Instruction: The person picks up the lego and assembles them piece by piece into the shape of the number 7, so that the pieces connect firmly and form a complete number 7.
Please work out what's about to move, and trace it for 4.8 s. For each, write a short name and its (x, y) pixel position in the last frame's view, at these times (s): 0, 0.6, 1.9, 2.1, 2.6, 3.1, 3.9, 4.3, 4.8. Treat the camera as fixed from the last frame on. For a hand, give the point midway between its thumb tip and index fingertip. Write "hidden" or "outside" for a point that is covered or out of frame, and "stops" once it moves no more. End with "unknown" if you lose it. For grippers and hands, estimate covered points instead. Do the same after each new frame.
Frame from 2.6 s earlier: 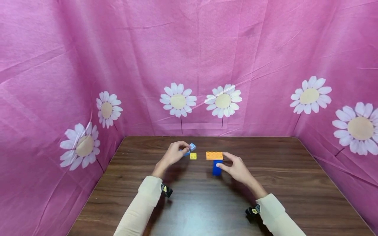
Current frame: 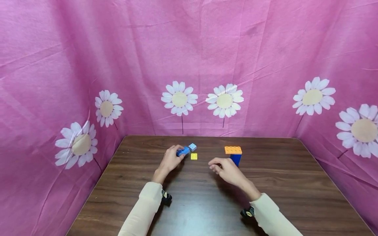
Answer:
long blue lego brick: (184, 151) (187, 148) (195, 147) (198, 147) (200, 146) (200, 146) (202, 147) (204, 148) (205, 146)
small yellow lego piece: (194, 156) (194, 156) (199, 162) (197, 159) (198, 152) (197, 151) (198, 150) (200, 150) (202, 149)
left hand: (187, 153) (190, 149) (196, 149) (198, 148) (202, 151) (202, 150) (202, 149) (204, 150) (206, 149)
right hand: (215, 167) (198, 159) (204, 163) (201, 160) (203, 154) (204, 153) (204, 150) (206, 151) (208, 149)

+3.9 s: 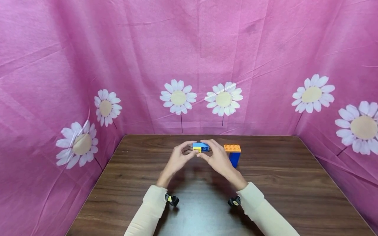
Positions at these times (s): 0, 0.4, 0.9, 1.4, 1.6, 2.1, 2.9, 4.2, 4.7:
long blue lego brick: (201, 146) (203, 146) (204, 145) (205, 145) (205, 146) (206, 144) (219, 143) (225, 146) (226, 147)
small yellow lego piece: (197, 149) (199, 149) (201, 148) (200, 149) (201, 150) hidden hidden (222, 151) (221, 152)
left hand: (201, 148) (203, 148) (205, 148) (207, 148) (206, 145) (212, 144) (228, 144) (238, 146) (237, 146)
right hand: (203, 149) (204, 149) (207, 148) (208, 148) (207, 148) (213, 146) (241, 148) stops

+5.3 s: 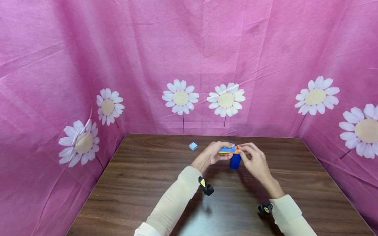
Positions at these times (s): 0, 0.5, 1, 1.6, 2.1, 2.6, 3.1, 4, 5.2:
dark blue lego column with orange top plate: (235, 158) (234, 158) (234, 159) (221, 160) (217, 162) (215, 161) (212, 160) stops
long blue lego brick: (227, 148) (227, 149) (226, 150) (211, 151) (206, 153) (205, 151) stops
small yellow lego piece: (223, 153) (223, 153) (221, 153) (206, 154) (201, 157) stops
small pale blue lego brick: (193, 146) (193, 146) (193, 146) (193, 146) (193, 146) (193, 146) (193, 146) (189, 142) (204, 136)
left hand: (239, 147) (239, 148) (238, 148) (222, 150) (203, 142) (197, 145) (196, 149) (194, 143) (209, 138)
right hand: (243, 151) (243, 151) (242, 152) (227, 155) (222, 157) (221, 157) (220, 158) (219, 156) (218, 155)

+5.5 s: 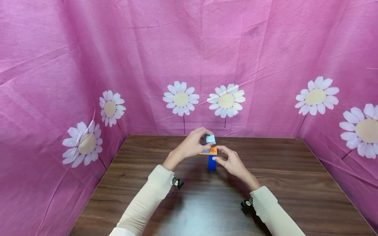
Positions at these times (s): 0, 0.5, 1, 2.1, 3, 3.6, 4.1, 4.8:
small pale blue lego brick: (210, 139) (214, 146) stops
left hand: (216, 142) (220, 148) (219, 151) (218, 152) (218, 152) (214, 146) (200, 149) (201, 150)

